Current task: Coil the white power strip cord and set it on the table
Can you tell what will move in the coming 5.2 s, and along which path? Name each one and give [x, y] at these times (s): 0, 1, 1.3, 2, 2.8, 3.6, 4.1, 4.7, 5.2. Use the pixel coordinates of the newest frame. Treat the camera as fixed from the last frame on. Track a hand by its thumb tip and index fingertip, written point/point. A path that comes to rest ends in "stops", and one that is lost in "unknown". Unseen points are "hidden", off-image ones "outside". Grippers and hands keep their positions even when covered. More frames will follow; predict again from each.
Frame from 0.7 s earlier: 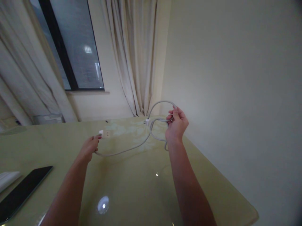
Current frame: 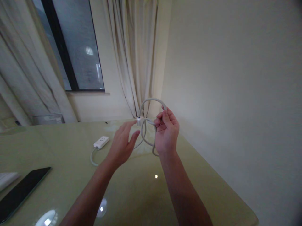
white power strip with cord: [101, 143] [110, 145] [96, 143] [97, 144] [110, 150] [96, 144] [102, 143] [115, 147] [103, 143]
left hand: [137, 130]/[137, 122] [114, 121]/[115, 123] [126, 126]/[126, 130] [122, 123]/[123, 131] [107, 119]/[110, 127] [118, 124]/[122, 120] [105, 122]/[102, 129] [121, 125]/[121, 128] [104, 142]/[100, 145]
right hand: [164, 111]/[163, 109] [186, 113]/[184, 116] [189, 111]/[177, 124] [168, 111]/[160, 117] [129, 124]/[133, 116] [127, 124]/[130, 119] [149, 114]/[150, 118] [159, 113]/[157, 115] [183, 104]/[172, 115]

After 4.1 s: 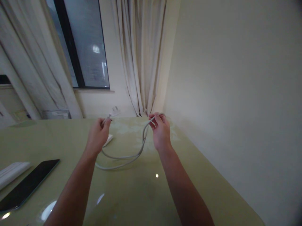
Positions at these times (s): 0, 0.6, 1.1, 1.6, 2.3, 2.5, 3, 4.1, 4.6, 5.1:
white power strip with cord: [108, 139] [121, 144] [109, 139] [109, 135] [102, 109] [94, 110] [117, 118] [94, 111] [145, 120] [138, 121]
left hand: [111, 119]/[108, 126] [127, 123]/[126, 125] [109, 139]/[105, 141] [108, 139]/[106, 135] [109, 120]/[98, 122] [103, 120]/[93, 123] [124, 125]/[122, 125] [102, 122]/[103, 121] [140, 130]/[140, 134] [134, 129]/[132, 134]
right hand: [156, 113]/[155, 117] [166, 112]/[163, 114] [192, 104]/[179, 114] [186, 108]/[174, 112] [154, 113]/[148, 127] [112, 137]/[107, 160] [160, 120]/[157, 125] [141, 137]/[145, 137] unknown

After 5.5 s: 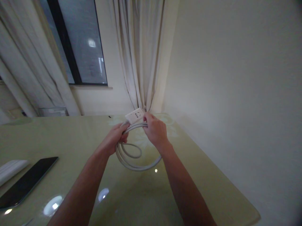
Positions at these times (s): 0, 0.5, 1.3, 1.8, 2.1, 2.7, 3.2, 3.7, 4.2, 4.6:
white power strip with cord: [135, 116] [113, 111] [85, 118] [105, 121] [111, 116] [104, 112] [116, 113] [122, 110] [110, 106] [64, 114]
left hand: [131, 124]/[128, 129] [119, 117]/[116, 121] [102, 119]/[100, 126] [122, 120]/[118, 131] [119, 117]/[124, 126] [120, 116]/[121, 120] [132, 120]/[132, 125] [132, 121]/[130, 125] [126, 116]/[125, 121] [95, 111]/[100, 116]
right hand: [146, 124]/[144, 121] [153, 112]/[140, 123] [124, 129]/[129, 122] [145, 115]/[141, 121] [154, 110]/[148, 120] [150, 110]/[149, 118] [155, 111]/[151, 117] [136, 121]/[135, 126] [142, 114]/[138, 117] [114, 130]/[112, 152]

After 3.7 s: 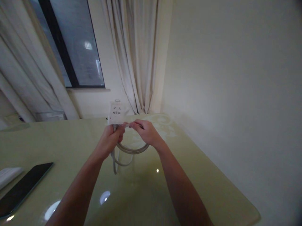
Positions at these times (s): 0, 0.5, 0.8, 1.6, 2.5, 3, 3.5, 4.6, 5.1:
white power strip with cord: [117, 112] [103, 109] [53, 119] [113, 111] [126, 117] [126, 121] [122, 121] [139, 134] [159, 127]
left hand: [127, 123]/[126, 127] [120, 118]/[120, 123] [88, 114]/[93, 120] [127, 123]/[122, 129] [128, 129]/[127, 137] [134, 131]/[135, 134] [135, 133]/[129, 140] [152, 142]/[148, 149] [161, 134]/[155, 134]
right hand: [131, 122]/[130, 128] [136, 116]/[133, 118] [107, 133]/[107, 155] [139, 117]/[142, 122] [130, 124]/[134, 133] [132, 127]/[134, 136] [132, 125]/[134, 131] [153, 136]/[155, 138] [167, 133]/[169, 132]

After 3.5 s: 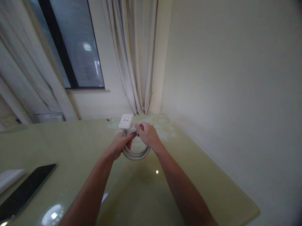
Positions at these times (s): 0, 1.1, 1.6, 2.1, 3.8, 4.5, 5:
white power strip with cord: [126, 122] [141, 135] [159, 128] [158, 132] [156, 130] [156, 130] [156, 133]
left hand: [138, 134]/[132, 141] [153, 143]/[150, 149] [162, 134]/[156, 134] [163, 137]/[155, 136] unknown
right hand: [135, 125]/[137, 131] [154, 137]/[156, 139] [168, 133]/[170, 133] [169, 131]/[171, 130] [122, 184]/[120, 166] [160, 144]/[161, 139] [157, 146]/[157, 144]

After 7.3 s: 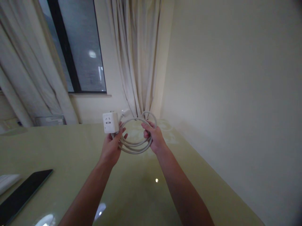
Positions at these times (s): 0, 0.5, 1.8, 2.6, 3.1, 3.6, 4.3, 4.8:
white power strip with cord: [110, 122] [96, 128] [77, 119] [45, 119] [104, 113] [128, 117] [134, 131] [131, 152]
left hand: [122, 128]/[121, 125] [115, 126]/[111, 132] [91, 124]/[88, 123] [81, 120]/[77, 123] [110, 124]/[112, 122] [117, 125]/[119, 131] [122, 126]/[117, 139] [114, 125]/[108, 141]
right hand: [142, 124]/[144, 122] [158, 118]/[159, 122] [168, 124]/[156, 114] [170, 126]/[169, 122] [104, 153]/[107, 161] [123, 134]/[122, 142] [134, 136]/[123, 127] [129, 146]/[120, 145]

